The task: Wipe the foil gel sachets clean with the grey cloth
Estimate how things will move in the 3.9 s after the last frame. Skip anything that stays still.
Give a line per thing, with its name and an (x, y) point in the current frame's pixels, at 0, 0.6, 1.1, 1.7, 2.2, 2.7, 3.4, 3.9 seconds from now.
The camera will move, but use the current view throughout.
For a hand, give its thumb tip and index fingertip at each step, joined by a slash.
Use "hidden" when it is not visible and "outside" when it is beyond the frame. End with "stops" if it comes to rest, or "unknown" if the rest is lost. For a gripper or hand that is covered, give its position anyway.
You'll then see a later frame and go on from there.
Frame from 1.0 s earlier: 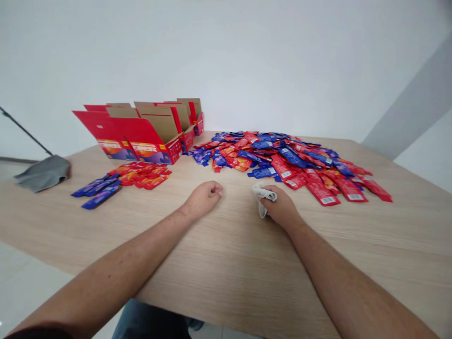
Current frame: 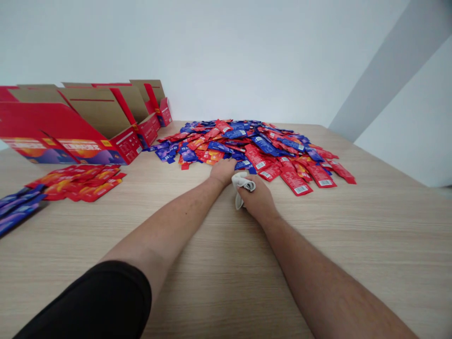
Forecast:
grey cloth: (242, 186) (250, 176) (223, 197) (222, 205) (236, 195) (239, 192) (210, 222) (222, 201)
blue foil gel sachet: (242, 165) (212, 206) (206, 228) (202, 235) (210, 216) (200, 211) (197, 209) (199, 216)
left hand: (239, 171)/(235, 165) (207, 202)/(206, 204) (209, 203)/(204, 201) (208, 193)/(200, 196) (206, 188)/(215, 198) (209, 204)/(216, 200) (200, 190)/(221, 201) (200, 190)/(225, 201)
right hand: (240, 185)/(240, 183) (246, 179)/(246, 173) (222, 204)/(219, 199) (212, 217)/(215, 206) (220, 199)/(222, 190) (231, 189)/(235, 183) (217, 230)/(203, 217) (223, 213)/(213, 199)

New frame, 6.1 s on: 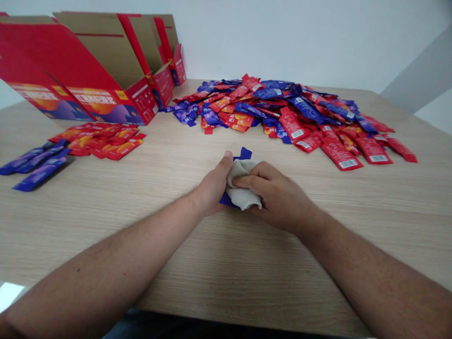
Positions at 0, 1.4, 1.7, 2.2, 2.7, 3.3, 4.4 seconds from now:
grey cloth: (242, 185) (249, 170) (247, 173) (250, 172) (247, 175) (246, 180) (236, 194)
right hand: (247, 195)/(234, 180) (253, 184)/(241, 167) (252, 187)/(240, 170) (252, 187)/(241, 170) (252, 190)/(239, 174) (252, 192)/(239, 174) (241, 206)/(227, 191)

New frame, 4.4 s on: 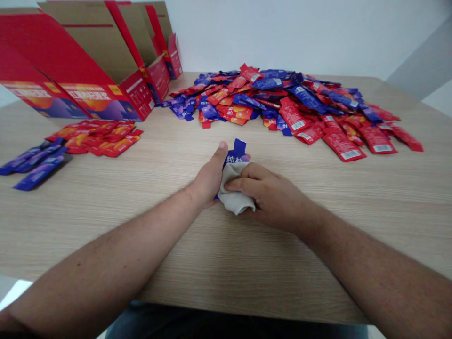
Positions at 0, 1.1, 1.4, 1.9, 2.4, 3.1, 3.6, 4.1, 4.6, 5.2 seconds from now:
grey cloth: (235, 188) (239, 182) (236, 188) (253, 163) (251, 166) (247, 173) (239, 194) (250, 168) (237, 188) (245, 174)
blue foil gel sachet: (233, 170) (231, 179) (230, 175) (231, 172) (230, 176) stops
left hand: (224, 140)/(252, 157) (229, 139)/(252, 166) (231, 142)/(251, 161) (231, 153)/(240, 154) (233, 156)/(240, 159) (232, 156)/(245, 157) (236, 157)/(250, 162) (233, 156)/(246, 159) (237, 158)/(245, 166) (237, 156)/(247, 162)
right hand: (240, 200)/(226, 185) (245, 190)/(232, 173) (239, 202)/(226, 185) (256, 174)/(244, 159) (252, 182)/(242, 168) (249, 190)/(238, 175) (243, 204)/(230, 191) (250, 187)/(239, 170) (243, 201)/(229, 184) (244, 193)/(233, 174)

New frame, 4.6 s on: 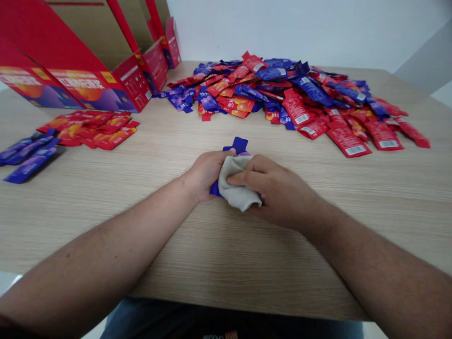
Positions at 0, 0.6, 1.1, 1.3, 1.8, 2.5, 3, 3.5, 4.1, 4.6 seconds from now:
grey cloth: (237, 184) (245, 168) (240, 186) (252, 162) (253, 161) (266, 155) (278, 147) (293, 134) (247, 167) (256, 154)
blue foil gel sachet: (227, 171) (228, 173) (227, 171) (230, 172) (235, 184) (240, 183) (230, 165) (244, 164) (240, 171) (239, 167)
left hand: (237, 152)/(245, 160) (237, 150)/(247, 157) (237, 151)/(249, 158) (236, 151)/(244, 156) (237, 165)/(241, 165) (242, 172)/(250, 172) (222, 133)/(247, 146) (247, 163)/(250, 158) (232, 143)/(260, 157) (231, 135)/(261, 157)
right hand: (242, 196)/(229, 179) (244, 188)/(233, 169) (245, 197)/(232, 183) (253, 180)/(240, 165) (255, 169)/(245, 153) (262, 159)/(255, 156) (270, 147)/(268, 142) (279, 140)/(278, 127) (250, 177)/(239, 160) (254, 175)/(243, 159)

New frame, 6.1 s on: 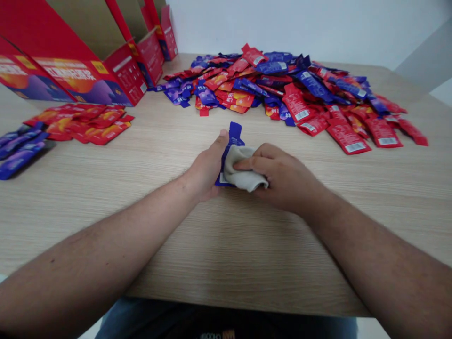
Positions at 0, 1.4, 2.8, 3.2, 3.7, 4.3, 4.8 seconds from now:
grey cloth: (242, 169) (242, 176) (240, 166) (233, 182) (244, 164) (245, 163) (237, 169)
blue foil gel sachet: (230, 158) (224, 153) (233, 157) (233, 155) (222, 154) (217, 151) (229, 158)
left hand: (228, 128)/(248, 146) (224, 137)/(239, 142) (220, 120)/(258, 148) (222, 122)/(255, 142) (224, 138)/(234, 139) (216, 134)/(228, 135) (226, 135)/(244, 143)
right hand: (245, 189)/(231, 174) (247, 186)/(234, 170) (239, 188)/(227, 169) (237, 193)/(225, 176) (244, 185)/(233, 167) (244, 181)/(234, 164) (238, 187)/(226, 169)

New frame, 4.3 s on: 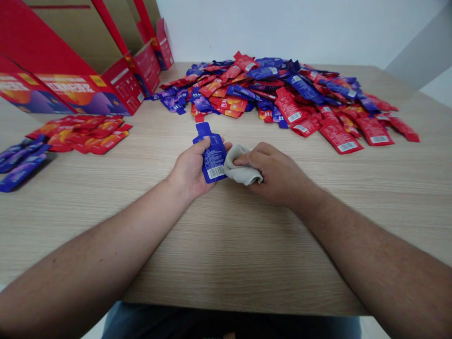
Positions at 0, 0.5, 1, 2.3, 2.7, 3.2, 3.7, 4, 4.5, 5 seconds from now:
grey cloth: (240, 166) (233, 172) (234, 178) (245, 157) (254, 146) (239, 167) (245, 153) (247, 151) (235, 178) (248, 156)
blue foil gel sachet: (213, 155) (224, 162) (222, 162) (232, 180) (232, 176) (229, 181) (230, 179) (230, 177) (228, 174) (226, 174)
left hand: (211, 139)/(223, 140) (220, 140)/(237, 146) (211, 131)/(237, 144) (224, 136)/(252, 165) (225, 135)/(252, 168) (221, 135)/(253, 159) (223, 136)/(254, 161) (221, 134)/(252, 160) (218, 132)/(254, 155) (218, 132)/(246, 156)
right hand: (240, 184)/(230, 167) (234, 190)/(222, 173) (239, 191)/(225, 176) (250, 166)/(240, 148) (253, 161)/(243, 145) (245, 175)/(235, 155) (245, 173)/(235, 153) (246, 173)/(236, 153) (240, 189)/(226, 172) (249, 171)/(239, 157)

